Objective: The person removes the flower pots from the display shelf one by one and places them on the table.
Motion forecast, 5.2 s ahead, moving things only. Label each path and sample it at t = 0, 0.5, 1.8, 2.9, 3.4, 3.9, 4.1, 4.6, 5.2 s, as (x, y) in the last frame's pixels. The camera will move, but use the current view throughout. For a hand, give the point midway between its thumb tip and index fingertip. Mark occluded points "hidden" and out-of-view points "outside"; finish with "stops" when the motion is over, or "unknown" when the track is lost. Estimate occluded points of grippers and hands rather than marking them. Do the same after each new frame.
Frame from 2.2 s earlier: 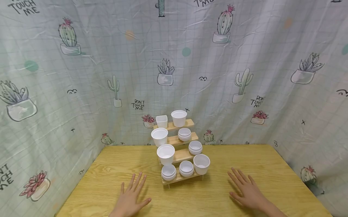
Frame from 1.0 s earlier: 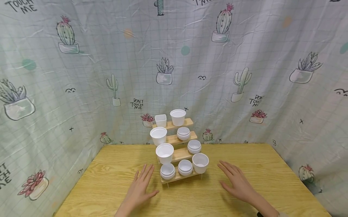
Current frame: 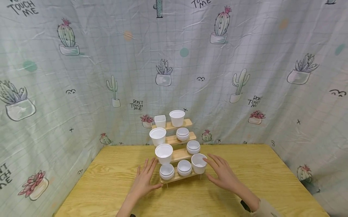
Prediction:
white tapered flower pot: (199, 163) (199, 163) (199, 163) (199, 163) (200, 163) (203, 164) (205, 165) (209, 166) (215, 165)
right hand: (204, 167) (201, 164) (191, 165) (190, 164) (192, 164) (195, 166) (196, 167) (202, 168) (207, 168)

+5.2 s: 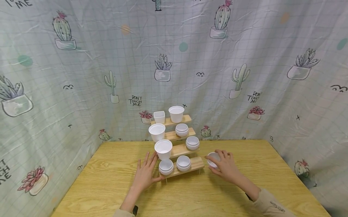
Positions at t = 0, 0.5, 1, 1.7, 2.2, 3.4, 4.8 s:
white tapered flower pot: (214, 160) (218, 159) (220, 157) (221, 153) (219, 151) stops
right hand: (206, 163) (210, 161) (213, 158) (213, 153) (212, 151) (210, 149) (213, 151)

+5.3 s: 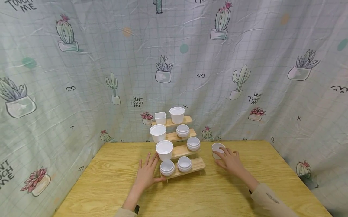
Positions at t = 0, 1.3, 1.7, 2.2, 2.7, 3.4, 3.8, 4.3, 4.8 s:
right hand: (214, 157) (206, 168) (198, 169) (188, 170) (182, 170) (176, 169) stops

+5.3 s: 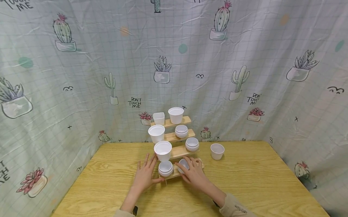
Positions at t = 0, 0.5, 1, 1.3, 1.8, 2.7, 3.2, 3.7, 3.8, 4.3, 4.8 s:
white round ribbed flower pot: (184, 166) (187, 168) (190, 169) (193, 169) (200, 171) (215, 168) (223, 166) (229, 165) (230, 165) (235, 162) (238, 159)
right hand: (177, 169) (180, 171) (183, 172) (186, 173) (192, 174) (208, 171) (216, 169) (223, 167) (224, 167) (228, 164) (230, 158)

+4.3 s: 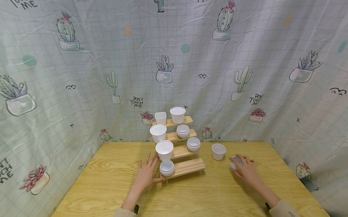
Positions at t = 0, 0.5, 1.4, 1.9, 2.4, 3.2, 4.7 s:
white round ribbed flower pot: (237, 163) (239, 159) (235, 154) (233, 152) stops
right hand: (230, 164) (231, 159) (230, 154) (228, 152) stops

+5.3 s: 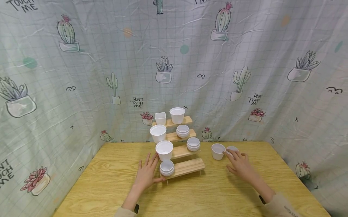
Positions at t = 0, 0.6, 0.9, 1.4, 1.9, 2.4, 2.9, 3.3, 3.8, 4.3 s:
right hand: (223, 159) (214, 167) (209, 169) (201, 172) (194, 174) (184, 174) (174, 175) (166, 175) (162, 175) (162, 174)

